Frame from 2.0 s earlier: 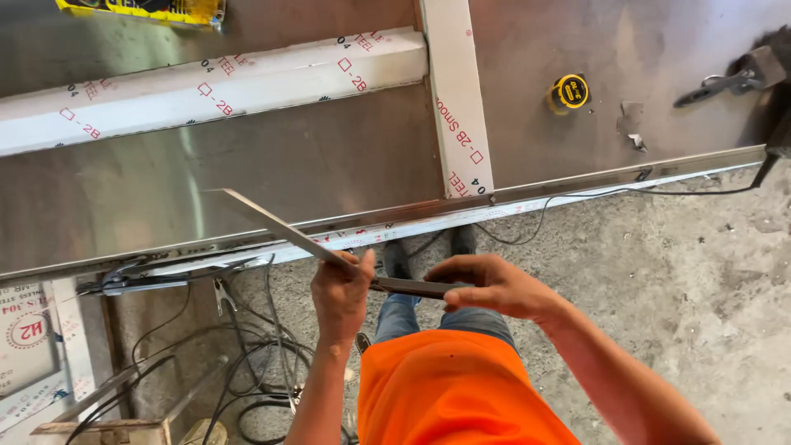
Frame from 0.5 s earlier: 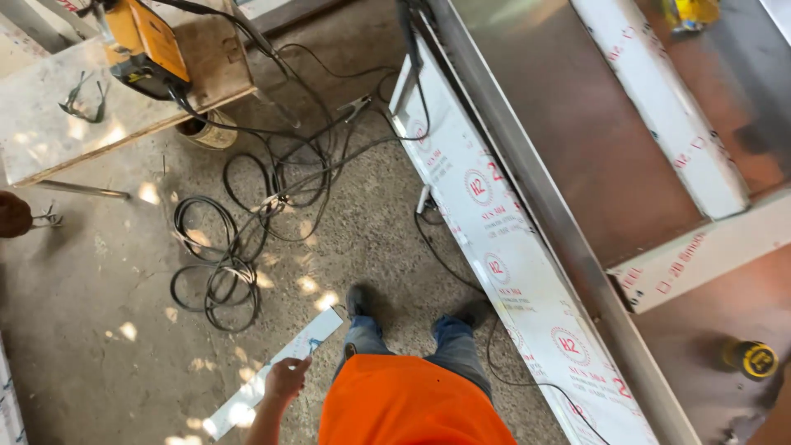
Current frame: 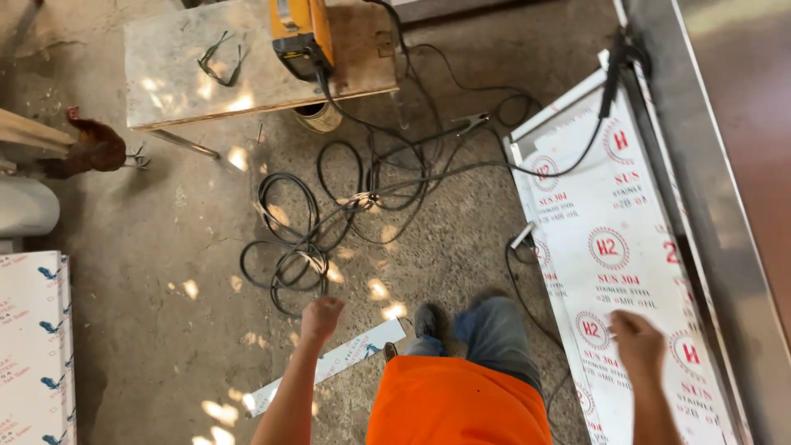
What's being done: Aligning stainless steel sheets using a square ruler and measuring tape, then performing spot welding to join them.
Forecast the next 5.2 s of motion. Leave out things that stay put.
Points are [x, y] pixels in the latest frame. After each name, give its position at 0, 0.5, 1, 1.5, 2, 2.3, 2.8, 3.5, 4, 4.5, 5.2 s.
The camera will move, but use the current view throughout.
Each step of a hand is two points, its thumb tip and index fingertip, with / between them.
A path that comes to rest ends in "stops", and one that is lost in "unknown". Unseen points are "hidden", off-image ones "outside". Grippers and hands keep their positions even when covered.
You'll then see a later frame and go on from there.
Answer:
black welder power cord with plug: [417, 80] [417, 80] [417, 80] [417, 80] [417, 80] [417, 80] [347, 22] [213, 55] [232, 107] [354, 136] [303, 244]
left hand: [343, 302]/[337, 303] [318, 201]/[314, 206] [336, 207]/[334, 214] [365, 203]/[363, 206] [347, 58]/[337, 50] [341, 12]/[337, 9] outside outside [250, 72]/[242, 60] [253, 72]/[234, 73] [291, 210]/[283, 213]
right hand: [616, 319]/[616, 316] [499, 257]/[499, 262] [436, 219]/[439, 225] [393, 174]/[397, 176] [391, 59]/[397, 61] [362, 39]/[387, 32] [365, 34]/[388, 25] [375, 46]/[352, 44] [308, 61]/[298, 81] [417, 93]/[408, 91] [421, 164]/[401, 169]

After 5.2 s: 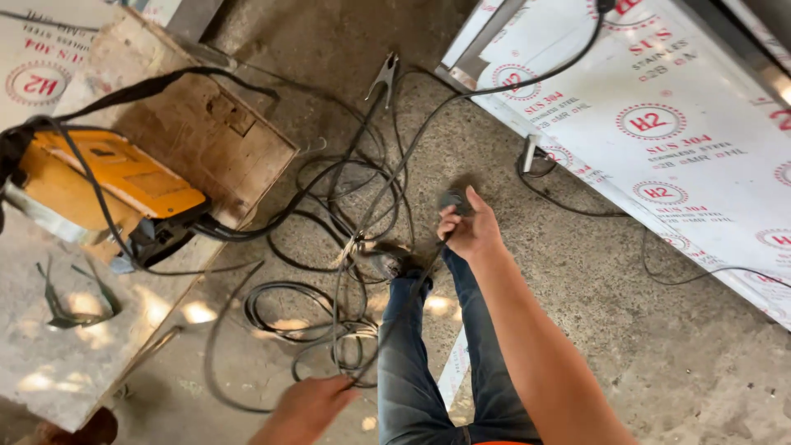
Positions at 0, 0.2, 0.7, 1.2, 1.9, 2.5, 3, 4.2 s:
black welder power cord with plug: [377, 350] [340, 348] [424, 353] [377, 242] [439, 145] [549, 206] [530, 193] [478, 213]
white power strip: [529, 153] [529, 153] [529, 153] [529, 153] [529, 153] [529, 153] [529, 153] [544, 228]
left hand: [353, 395]/[343, 396] [290, 396]/[283, 399] [390, 303]/[382, 290] [408, 226]/[413, 230] [577, 117]/[582, 98] [563, 146]/[564, 130] [567, 250]/[566, 246] [495, 236]/[490, 223]
right hand: [473, 190]/[445, 210] [510, 199]/[501, 215] [496, 245]/[483, 256] [614, 114]/[615, 105] [604, 113]/[586, 108] [629, 283]/[624, 291] [582, 214]/[590, 228] [533, 231]/[542, 214]

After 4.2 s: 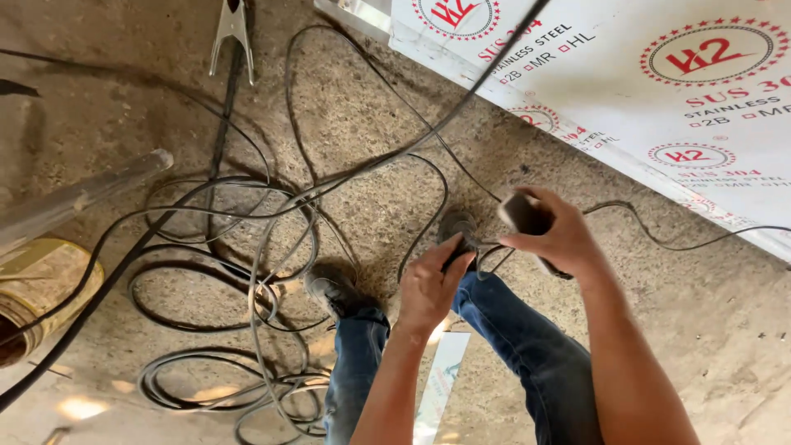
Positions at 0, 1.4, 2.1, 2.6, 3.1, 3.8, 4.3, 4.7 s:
black welder power cord with plug: [439, 204] [450, 167] [349, 68] stops
white power strip: [531, 225] [509, 209] [515, 71] stops
silver welding ground clamp: [232, 31] [232, 31] [232, 31] outside outside hidden hidden hidden
left hand: [468, 255]/[457, 233] [492, 240]/[467, 207] [314, 175]/[301, 168] [287, 165]/[273, 158] [345, 169]/[336, 166] [41, 11]/outside [73, 54]/outside [76, 67]/outside
right hand: [516, 228]/[522, 200] [520, 197]/[512, 189] [287, 29]/[302, 25] [281, 26]/[282, 27] outside outside outside outside

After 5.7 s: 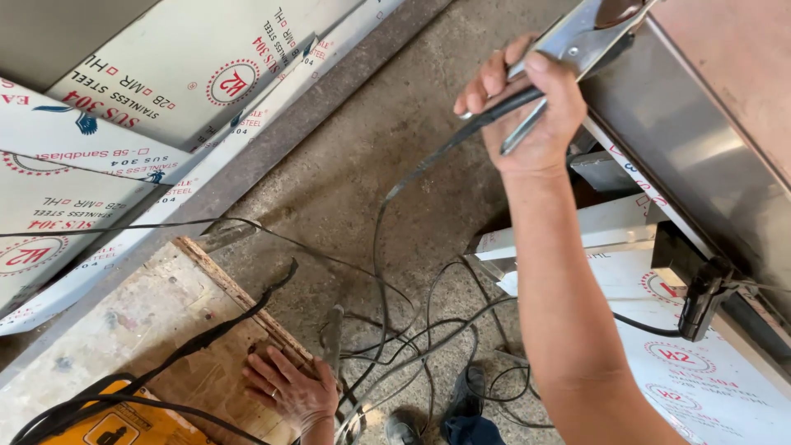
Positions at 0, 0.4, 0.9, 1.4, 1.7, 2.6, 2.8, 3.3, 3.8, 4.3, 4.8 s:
silver welding ground clamp: [571, 52] [591, 71] [575, 62] [582, 39] hidden hidden hidden hidden hidden hidden hidden
left hand: [317, 358]/[268, 346] [317, 353]/[271, 340] [331, 364]/[283, 357] [330, 359]/[283, 348] [371, 318]/[318, 296] [37, 309]/[44, 298] [87, 263]/[105, 277] [65, 301]/[54, 292] [162, 354]/[155, 353] [184, 232]/[198, 230] [235, 200]/[244, 205]
right hand: [537, 62]/[511, 63] [569, 90]/[538, 88] [544, 73]/[522, 66] [527, 248]/[524, 245] [537, 424]/[536, 422] outside/[552, 443] outside outside outside outside outside

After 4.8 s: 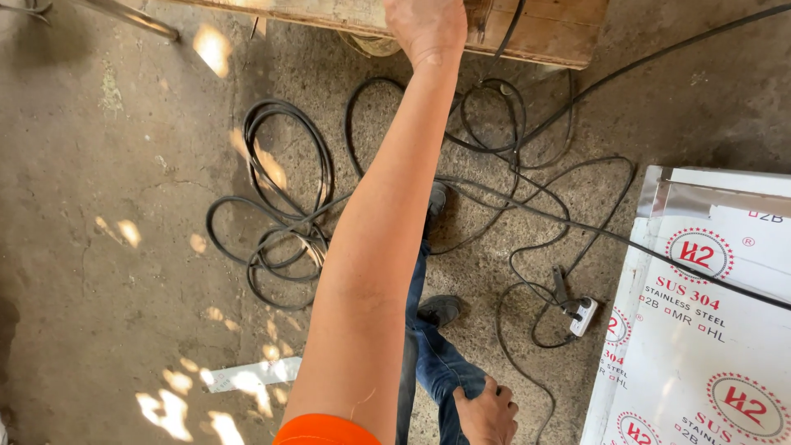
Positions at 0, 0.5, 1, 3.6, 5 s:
right hand: [459, 390]/[491, 382] [456, 390]/[488, 384] [453, 389]/[486, 383] outside outside

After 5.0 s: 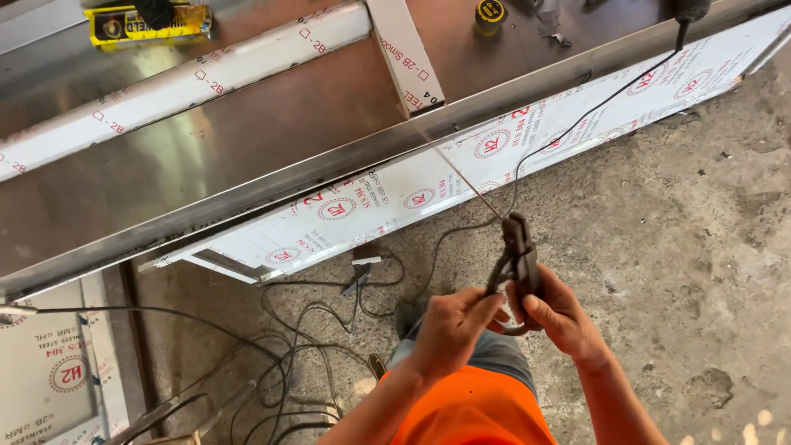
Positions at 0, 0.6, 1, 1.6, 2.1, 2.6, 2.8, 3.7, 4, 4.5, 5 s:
black electrode holder with rod: [520, 266] [574, 225] [559, 215] [548, 201] [534, 229] [523, 266] [509, 275] [540, 161] [535, 65] [554, 58] [525, 35]
left hand: [498, 300]/[506, 299] [400, 110]/[361, 84] [388, 100]/[357, 63] [399, 103]/[372, 68] [399, 94]/[370, 62] [417, 83]/[387, 55] [416, 81]/[387, 53] [381, 112]/[358, 100] [377, 127]/[355, 113] [374, 136]/[352, 116] [375, 135]/[352, 117]
right hand: [524, 307]/[512, 281] [539, 265]/[554, 239] [527, 255]/[541, 231] [516, 239]/[530, 215] [518, 252]/[520, 238] [501, 286]/[506, 274] [494, 295]/[498, 283] [527, 194]/[538, 174] [527, 105]/[549, 76] [554, 86]/[571, 60] [465, 62]/[474, 34]

